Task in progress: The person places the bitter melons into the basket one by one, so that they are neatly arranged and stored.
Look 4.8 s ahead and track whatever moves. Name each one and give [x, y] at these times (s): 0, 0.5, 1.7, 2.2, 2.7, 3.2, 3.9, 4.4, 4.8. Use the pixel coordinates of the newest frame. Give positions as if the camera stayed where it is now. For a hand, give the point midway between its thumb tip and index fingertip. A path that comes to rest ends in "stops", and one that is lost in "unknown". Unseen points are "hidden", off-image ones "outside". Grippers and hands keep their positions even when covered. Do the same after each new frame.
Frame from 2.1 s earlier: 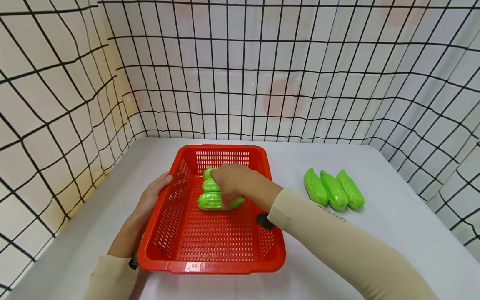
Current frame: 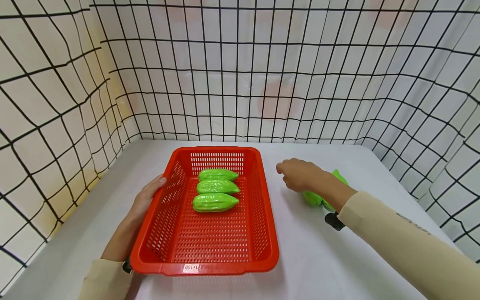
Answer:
green bitter melon: [312, 196] [312, 196] [306, 192] [300, 187] [287, 173] [280, 164] [258, 162] [238, 173] [221, 181]
right hand: [285, 177] [303, 180] [309, 191] [303, 184] [292, 175] [284, 166] [263, 165] [244, 176] [230, 184]

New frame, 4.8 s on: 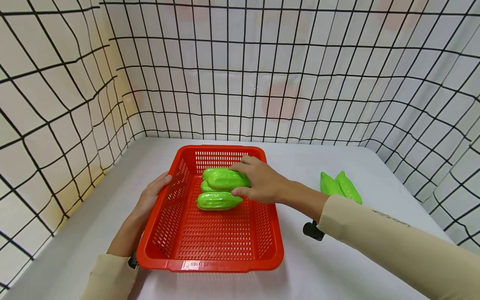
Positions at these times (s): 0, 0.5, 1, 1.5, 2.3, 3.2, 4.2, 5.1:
green bitter melon: [227, 179] [215, 190] [198, 196] [203, 198] [213, 214] [212, 216] [218, 216] [218, 216]
right hand: [234, 183] [221, 191] [206, 200] [211, 202] [220, 217] [221, 221] [234, 199] [269, 187]

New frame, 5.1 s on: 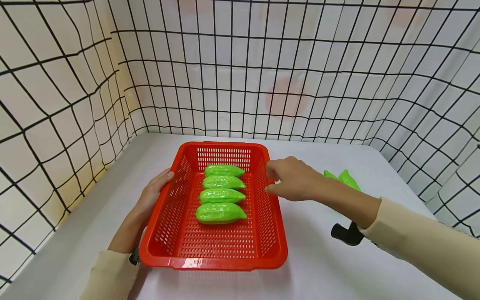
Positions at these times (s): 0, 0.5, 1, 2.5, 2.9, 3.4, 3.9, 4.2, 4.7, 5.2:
green bitter melon: [330, 177] [330, 177] [330, 177] [327, 192] [318, 184] [299, 177] [284, 173] [274, 174] [246, 194] [233, 203]
right hand: [273, 186] [307, 178] [336, 176] [328, 187] [323, 183] [303, 178] [288, 173] [279, 172] [253, 191] [241, 206]

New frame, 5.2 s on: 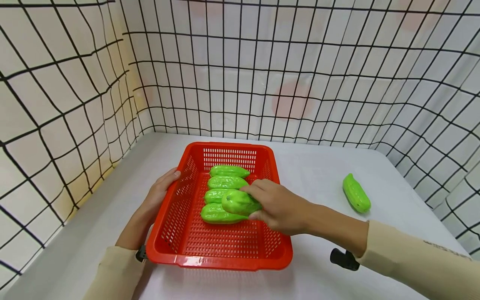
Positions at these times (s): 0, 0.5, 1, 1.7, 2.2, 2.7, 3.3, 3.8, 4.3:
green bitter melon: [241, 203] [225, 217] [222, 226] [221, 231] [222, 233] [223, 233] stops
right hand: [247, 206] [237, 224] [236, 234] [230, 237] [232, 237] [232, 228] [253, 201] [282, 187] [308, 188]

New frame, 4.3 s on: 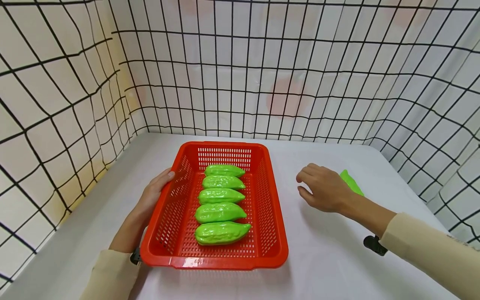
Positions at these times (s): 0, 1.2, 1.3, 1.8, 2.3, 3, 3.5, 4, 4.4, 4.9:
green bitter melon: [352, 184] [352, 184] [352, 184] [352, 184] [347, 191] [332, 184] [314, 177] [291, 184] [266, 195] [234, 221]
right hand: [303, 185] [348, 178] [349, 180] [353, 186] [355, 186] [340, 183] [322, 179] [298, 186] [274, 195] [244, 219]

